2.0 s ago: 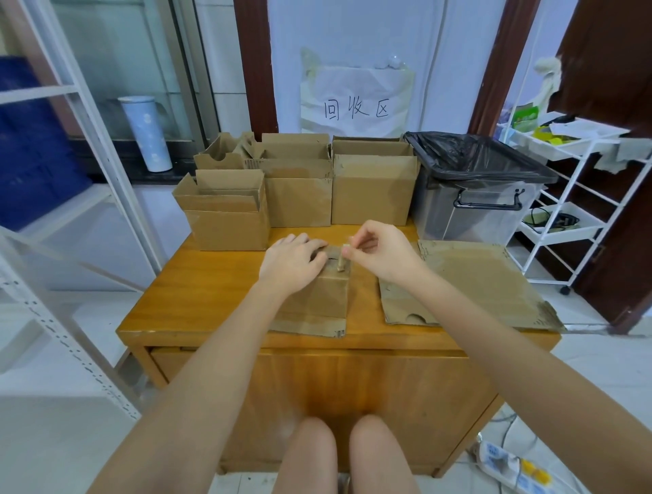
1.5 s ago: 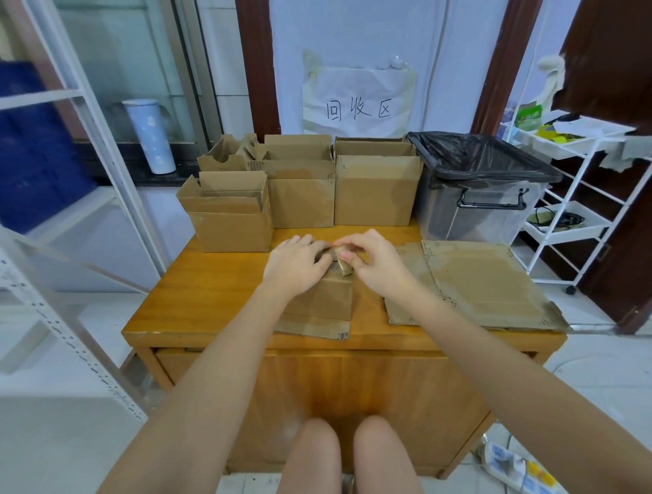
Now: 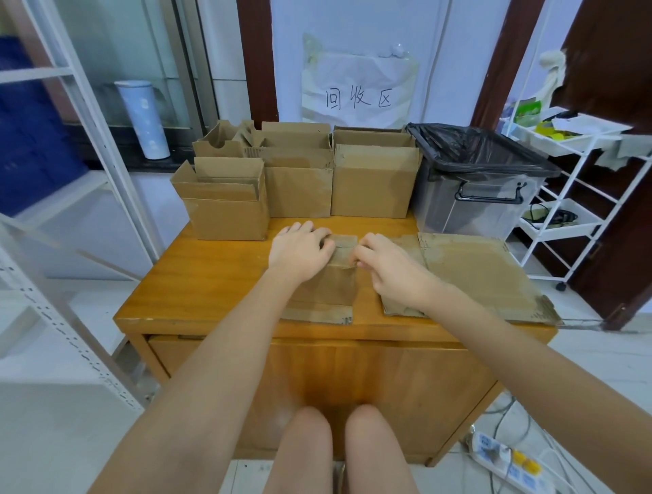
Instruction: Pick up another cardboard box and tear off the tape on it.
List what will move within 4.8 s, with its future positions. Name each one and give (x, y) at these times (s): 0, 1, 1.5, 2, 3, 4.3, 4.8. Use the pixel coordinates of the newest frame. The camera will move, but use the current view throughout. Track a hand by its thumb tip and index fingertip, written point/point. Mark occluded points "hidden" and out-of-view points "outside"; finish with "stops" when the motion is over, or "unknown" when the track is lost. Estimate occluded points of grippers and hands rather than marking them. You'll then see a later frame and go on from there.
small cardboard box with printed flap: (320, 280) (323, 276) (324, 276) (323, 276) (328, 263) (333, 242) (336, 237)
crumpled strip of clear tape: (354, 260) (364, 268) (369, 261) (363, 259) (390, 244) (478, 132) (475, 132)
left hand: (328, 232)/(328, 226) (327, 229)/(325, 225) (328, 229)/(325, 225) (328, 229)/(324, 225) (331, 225)/(317, 235) (362, 199)/(345, 206) (371, 194)/(348, 205)
right hand: (365, 262)/(352, 259) (366, 275)/(368, 275) (366, 265)/(370, 250) (357, 270)/(358, 245) (389, 241)/(382, 222) (468, 142)/(473, 129) (464, 139)/(476, 130)

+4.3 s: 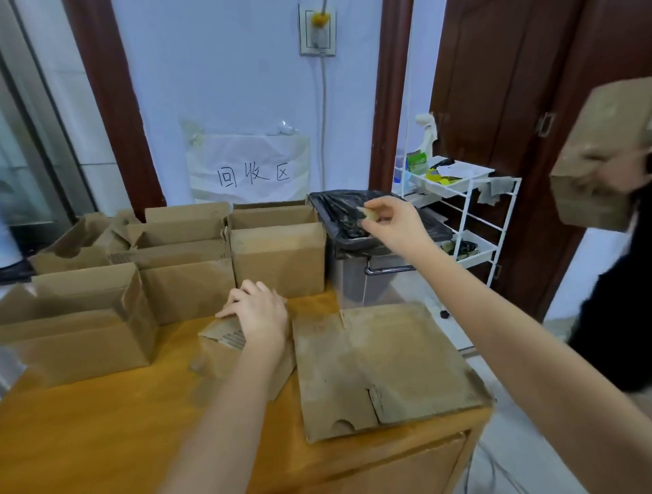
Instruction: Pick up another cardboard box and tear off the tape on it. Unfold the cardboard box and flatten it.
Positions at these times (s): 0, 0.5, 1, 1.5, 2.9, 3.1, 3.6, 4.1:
small cardboard box with printed flap: (239, 351) (243, 343) (244, 341) (243, 341) (211, 392) (194, 409) (191, 423) (184, 433)
crumpled strip of clear tape: (368, 214) (369, 207) (363, 231) stops
left hand: (266, 292)/(249, 302) (276, 284)/(253, 299) (273, 285)/(252, 298) (272, 286)/(253, 299) (206, 348)/(196, 343) (189, 356)/(185, 352) (187, 371)/(180, 361) (150, 356)/(148, 350)
right hand: (362, 221)/(364, 207) (360, 213)/(370, 202) (360, 234)/(361, 234) (355, 215)/(359, 224) (210, 341)/(218, 342) (200, 355)/(217, 372) (189, 369)/(200, 374) (176, 383)/(206, 374)

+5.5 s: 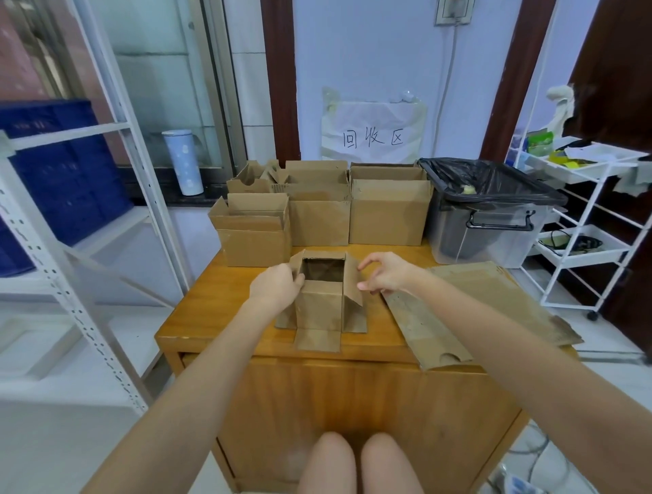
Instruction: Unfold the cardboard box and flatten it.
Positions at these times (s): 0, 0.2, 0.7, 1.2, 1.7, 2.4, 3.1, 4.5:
small cardboard box with printed flap: (323, 296) (322, 296) (305, 301) (297, 306) (300, 301) (298, 304) (299, 293) (316, 326)
left hand: (300, 271)/(292, 272) (300, 270)/(295, 269) (287, 259)/(293, 251) (293, 263)/(298, 254) (286, 261)/(288, 245) (242, 284)/(251, 306) (267, 298)/(256, 277) (307, 317)/(306, 294)
right hand: (355, 285)/(357, 269) (352, 289)/(355, 268) (310, 268)/(319, 266) (301, 273)/(326, 274) (349, 270)/(351, 282) (346, 281)/(349, 304) (333, 289)/(334, 276) (321, 341)/(327, 295)

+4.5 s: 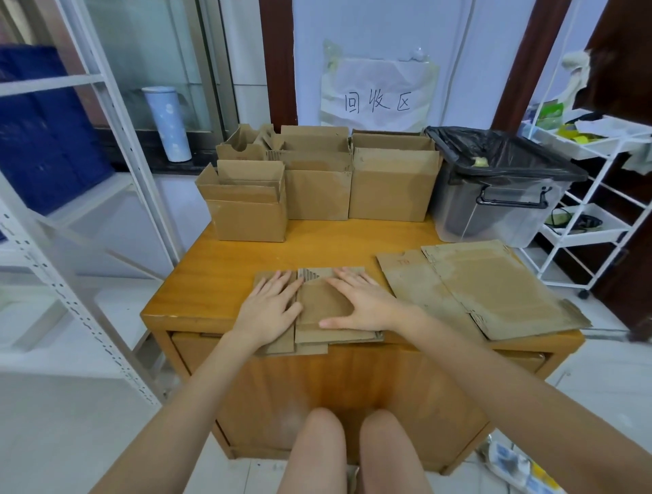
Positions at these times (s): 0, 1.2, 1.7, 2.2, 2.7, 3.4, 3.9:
small cardboard box with printed flap: (314, 308) (306, 281) (390, 247) (460, 280) (468, 285) (478, 277) (498, 275)
left hand: (304, 297)/(303, 272) (300, 282)/(274, 281) (398, 256)/(365, 248) (478, 293)/(442, 283) (480, 293)/(451, 275) (477, 270)/(458, 256) (384, 246)/(369, 235)
right hand: (319, 323)/(325, 274) (316, 302)/(340, 272) (410, 262)/(434, 234) (487, 291)/(507, 270) (496, 294)/(519, 283) (505, 275)/(529, 277) (427, 245)/(441, 241)

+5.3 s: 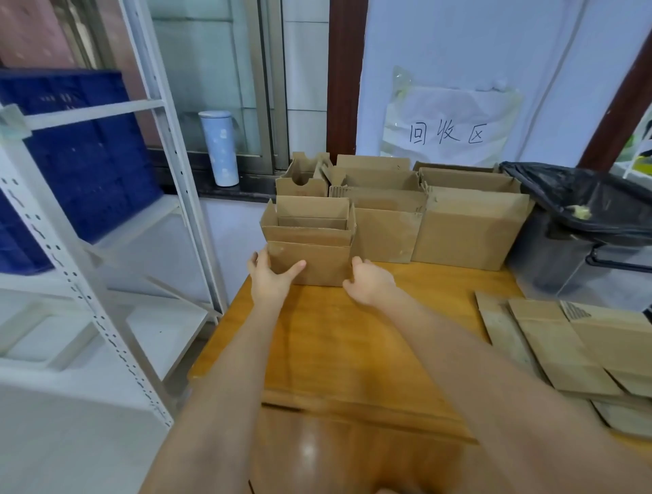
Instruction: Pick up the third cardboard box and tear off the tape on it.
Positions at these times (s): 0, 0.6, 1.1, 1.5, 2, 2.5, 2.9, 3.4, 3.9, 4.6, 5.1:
small taped cardboard box: (310, 244) (340, 260) (392, 253) (433, 270) (436, 325) (423, 339) (422, 339) (421, 345) (424, 347) (430, 350) (429, 351)
left hand: (305, 259)/(271, 246) (311, 250)/(291, 249) (395, 305)/(368, 236) (438, 262)/(386, 275) (439, 264)/(401, 282) (429, 291)/(395, 313) (429, 291)/(399, 310) (404, 312)/(387, 308) (421, 347)/(391, 308) (403, 333)/(389, 332) (391, 332)/(385, 335)
right hand: (346, 276)/(354, 266) (373, 270)/(384, 266) (425, 257)/(432, 265) (469, 259)/(481, 230) (432, 320)/(434, 262) (420, 364)/(422, 290) (418, 358)/(422, 289) (414, 341)/(422, 295) (421, 330)/(422, 288) (428, 327)/(423, 290) (428, 322)/(423, 288)

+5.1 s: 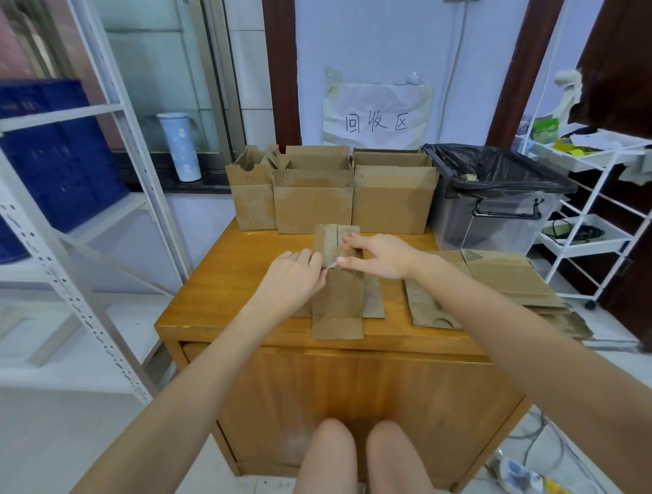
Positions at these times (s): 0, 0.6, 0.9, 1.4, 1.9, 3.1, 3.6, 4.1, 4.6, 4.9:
left hand: (314, 273)/(307, 273) (306, 276)/(307, 277) (328, 278)/(310, 272) (331, 266)/(319, 260) (332, 265)/(321, 261) (331, 273)/(320, 267) (320, 278)/(317, 266) (337, 296)/(311, 244) (306, 293)/(296, 295) (287, 295)/(286, 290)
right hand: (337, 260)/(341, 240) (335, 260)/(341, 244) (338, 252)/(337, 249) (339, 252)/(337, 260) (343, 250)/(338, 261) stops

